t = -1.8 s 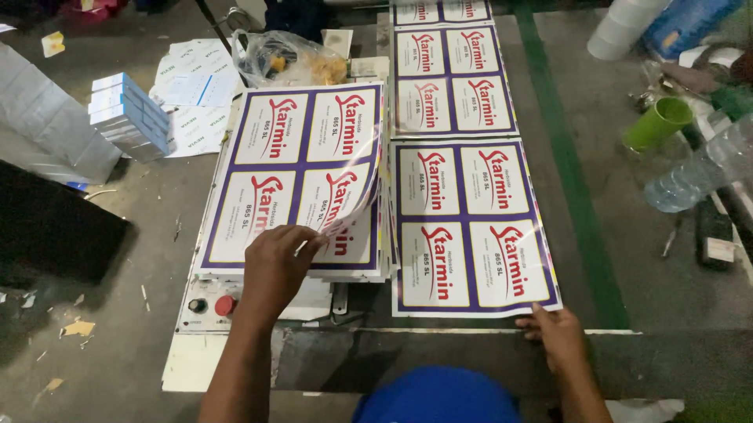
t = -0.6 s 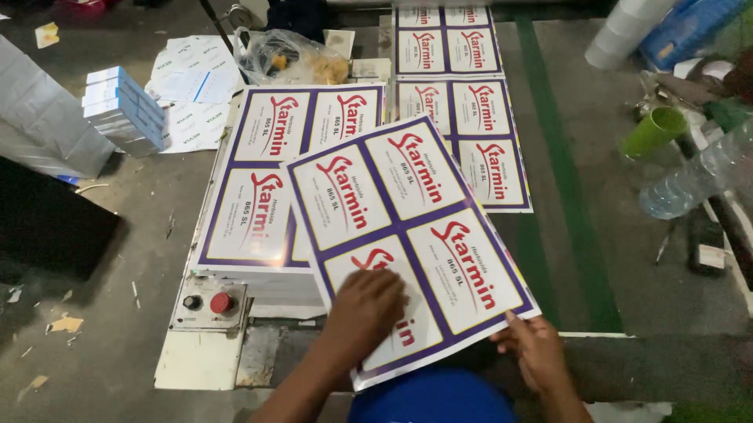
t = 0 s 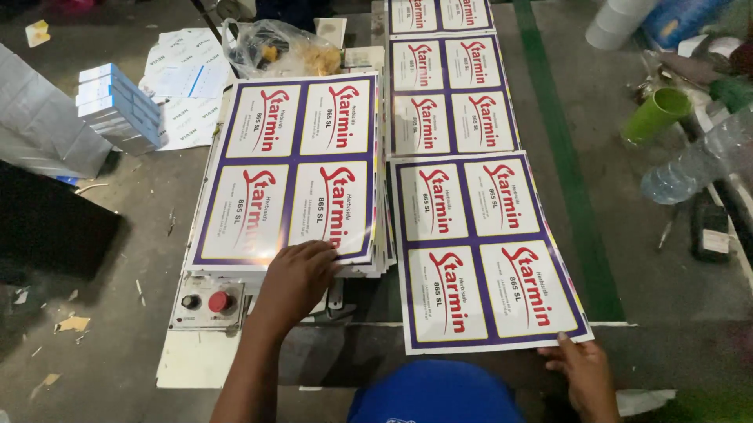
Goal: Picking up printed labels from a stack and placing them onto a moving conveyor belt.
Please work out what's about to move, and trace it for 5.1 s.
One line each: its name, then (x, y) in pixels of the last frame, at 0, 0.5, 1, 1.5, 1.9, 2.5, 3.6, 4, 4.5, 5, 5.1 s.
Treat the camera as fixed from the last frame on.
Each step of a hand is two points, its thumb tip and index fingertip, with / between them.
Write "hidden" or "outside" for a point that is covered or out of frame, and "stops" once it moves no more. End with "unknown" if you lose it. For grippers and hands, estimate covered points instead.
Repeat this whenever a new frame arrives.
Starmin label sheet: (476, 244) (462, 215) (427, 10) stops
Starmin label sheet: (294, 165) (297, 167) (320, 193) (377, 211) (469, 229) (468, 236) (439, 87) stops
Starmin label sheet: hidden hidden (270, 166) (270, 166) (270, 166) (297, 159) (363, 207) (448, 219) (479, 244) (462, 217) (459, 207)
Starmin label sheet: hidden hidden hidden hidden hidden hidden (253, 166) (253, 166) (293, 163) (284, 163) (284, 170)
left hand: (337, 269)/(335, 256) (318, 247)/(313, 245) (399, 286)/(393, 282) (422, 303)/(419, 284) (336, 274)/(334, 244) (315, 248)/(311, 243) (454, 323)/(449, 311) (366, 272)/(363, 259) (335, 268)/(332, 262) (331, 257)/(329, 251) (329, 254)/(324, 251)
right hand: (562, 334)/(555, 330) (533, 297)/(528, 297) (493, 296)/(488, 280) (484, 296)/(476, 293) (548, 321)/(542, 316) (542, 331)/(538, 327) (467, 304)/(456, 299) (524, 311)/(518, 308) (549, 337)/(547, 333) (524, 302)/(521, 300) (522, 290)/(517, 288)

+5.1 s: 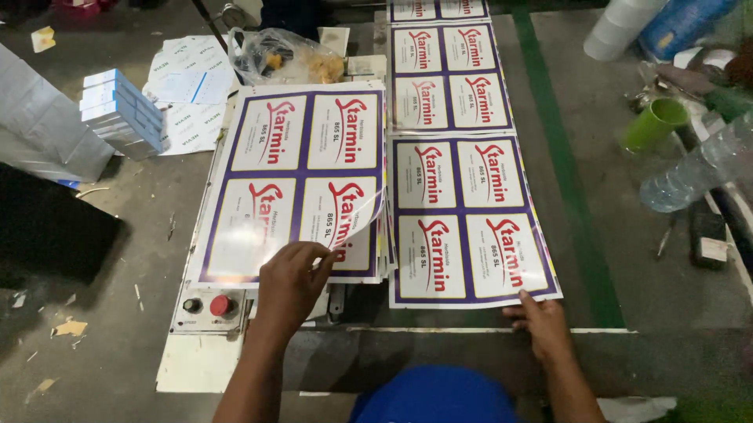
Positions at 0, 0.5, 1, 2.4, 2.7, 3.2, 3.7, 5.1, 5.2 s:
Starmin label sheet: (465, 214) (436, 46) (436, 46) (436, 46) (436, 46) (436, 46) (436, 46) hidden hidden
Starmin label sheet: (296, 176) (336, 202) (401, 228) (467, 36) stops
Starmin label sheet: hidden (239, 179) (239, 179) (306, 183) (351, 209) (408, 224) (474, 245) (422, 13) (422, 13)
Starmin label sheet: hidden hidden hidden hidden (248, 180) (248, 180) (248, 180) (376, 236) (375, 233)
left hand: (334, 259)/(329, 256) (421, 307)/(413, 300) (407, 303)/(404, 286) (341, 261)/(336, 258) (438, 306)/(430, 301) (396, 295)/(391, 277) (348, 285)/(343, 261) (440, 319)/(433, 306) (452, 328)/(444, 310)
right hand: (524, 296)/(519, 294) (481, 306)/(473, 292) (510, 303)/(503, 299) (537, 304)/(537, 298) (483, 310)/(475, 294) (507, 304)/(500, 302) (557, 334)/(550, 332) (473, 312)/(465, 298) (459, 315)/(448, 307)

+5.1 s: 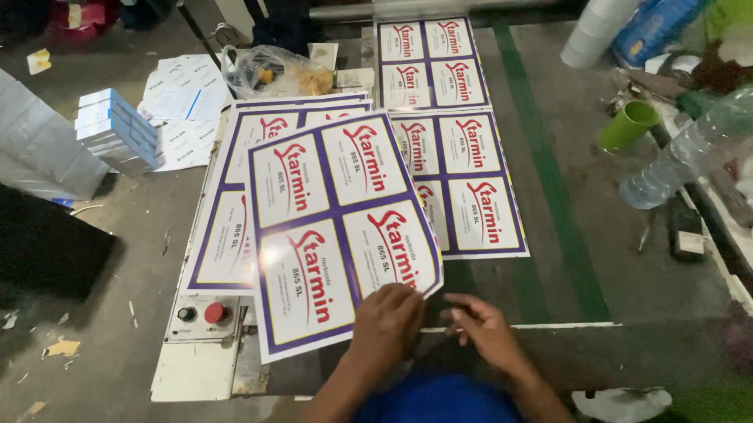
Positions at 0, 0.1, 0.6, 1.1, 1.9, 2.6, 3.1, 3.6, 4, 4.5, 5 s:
Starmin label sheet: (341, 223) (352, 229) (399, 228) (466, 234) (441, 190) (353, 117) stops
Starmin label sheet: (232, 200) (232, 200) (232, 200) (300, 188) (269, 161) (47, 176) (57, 152) (417, 199) (421, 203) (419, 173) (369, 12)
Starmin label sheet: hidden hidden hidden hidden hidden (130, 204) (130, 204) (278, 185) (278, 188) (271, 194) (274, 186)
left hand: (427, 317)/(419, 304) (440, 326)/(431, 309) (416, 307)/(413, 294) (342, 295)/(331, 276) (326, 270)/(323, 267) (387, 274)/(381, 271) (406, 304)/(402, 277) (361, 306)/(341, 269) (316, 292)/(314, 280) (304, 299)/(301, 291) (260, 259)/(258, 257)
right hand: (462, 311)/(454, 297) (448, 314)/(437, 307) (485, 302)/(478, 296) (535, 312)/(532, 305) (514, 277)/(508, 277) (425, 280)/(419, 265) (443, 298)/(427, 277) (514, 296)/(511, 291) (512, 294)/(509, 291) (492, 249)/(489, 245) (484, 262)/(481, 253)

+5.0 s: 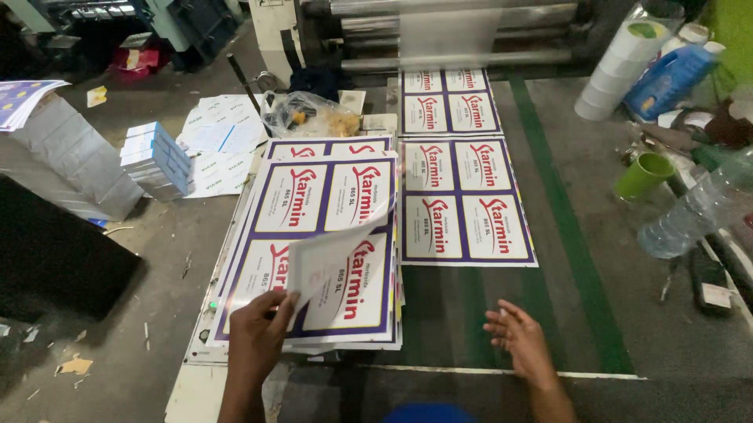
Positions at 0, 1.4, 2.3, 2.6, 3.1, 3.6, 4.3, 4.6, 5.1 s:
Starmin label sheet: (320, 229) (477, 259) (452, 98) stops
Starmin label sheet: (351, 294) (326, 233) (354, 232) (399, 245) (490, 271) (472, 252) (454, 104) stops
Starmin label sheet: hidden hidden (265, 246) (265, 246) (327, 224) (329, 226) (365, 232) (390, 249) (484, 263)
Starmin label sheet: hidden hidden hidden hidden hidden hidden (276, 253) (276, 253) (338, 228)
left hand: (293, 296)/(291, 294) (362, 337)/(358, 321) (417, 350)/(417, 315) (439, 350)/(437, 328) (362, 333)/(358, 314) (345, 312)/(341, 305) (410, 341)/(411, 314) (437, 357)/(437, 333) (372, 339)/(367, 311)
right hand: (506, 310)/(503, 301) (538, 356)/(535, 350) (461, 336)/(455, 324) (481, 333)/(477, 328) (558, 370)/(556, 365) (532, 338)/(530, 337) (470, 338)/(463, 324) (468, 332)/(462, 330) (546, 363)/(542, 359)

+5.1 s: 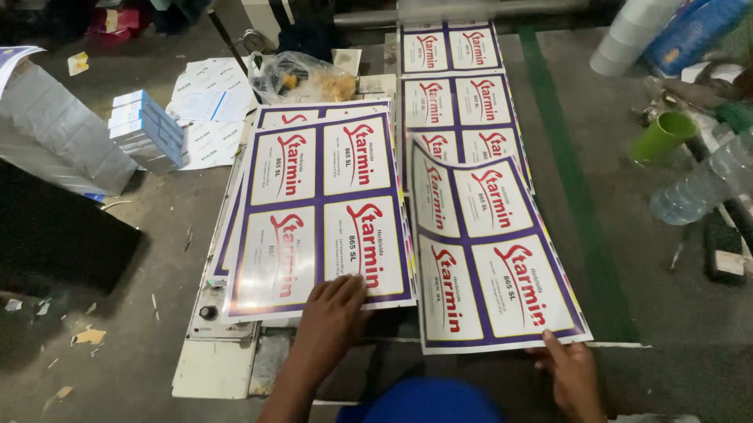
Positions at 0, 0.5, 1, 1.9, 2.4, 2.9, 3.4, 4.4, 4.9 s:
Starmin label sheet: (485, 241) (486, 244) (435, 50) stops
Starmin label sheet: (324, 206) (325, 196) (316, 204) (427, 243) (492, 255) (479, 227) (440, 124) stops
Starmin label sheet: hidden hidden (374, 258) (305, 229) (335, 208) (329, 203) (346, 223) (460, 259) (491, 269)
Starmin label sheet: hidden hidden hidden (245, 209) (245, 209) (245, 209) (245, 209) (245, 209) (296, 193)
left hand: (370, 314)/(364, 286) (345, 281)/(343, 271) (328, 278)/(326, 268) (385, 301)/(369, 281) (370, 316)/(360, 281) (346, 288)/(346, 275) (398, 309)/(398, 291) (361, 286)/(357, 267) (338, 257)/(332, 254)
right hand: (546, 333)/(542, 329) (544, 341)/(541, 338) (529, 293)/(526, 290) (527, 317)/(523, 313) (570, 351)/(569, 344) (537, 313)/(535, 310) (498, 316)/(495, 301) unknown

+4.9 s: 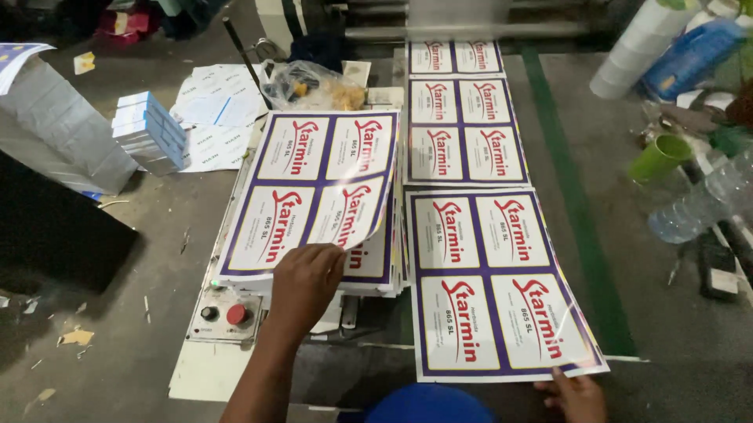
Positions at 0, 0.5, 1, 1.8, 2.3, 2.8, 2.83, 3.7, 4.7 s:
Starmin label sheet: (492, 276) (476, 237) (471, 202) (461, 81) stops
Starmin label sheet: (318, 188) (322, 197) (318, 188) (352, 235) (441, 250) (484, 252) (481, 250) (466, 175) (466, 175)
Starmin label sheet: hidden hidden (353, 244) (353, 244) (353, 244) (319, 191) (320, 192) (309, 198) (461, 216)
Starmin label sheet: hidden hidden hidden hidden hidden hidden hidden (342, 258) (332, 199)
left hand: (344, 259)/(338, 255) (332, 253)/(323, 254) (300, 237)/(297, 234) (442, 326)/(444, 306) (392, 301)/(384, 277) (341, 291)/(340, 278) (341, 289)/(339, 278) (293, 263)/(289, 256) (373, 289)/(358, 269)
right hand: (556, 370)/(555, 364) (526, 315)/(523, 312) (516, 269)/(510, 267) (463, 306)/(454, 298) (547, 325)/(540, 316) (566, 337)/(562, 332) (563, 333)/(559, 329) (526, 277)/(529, 269) (544, 317)/(536, 312)

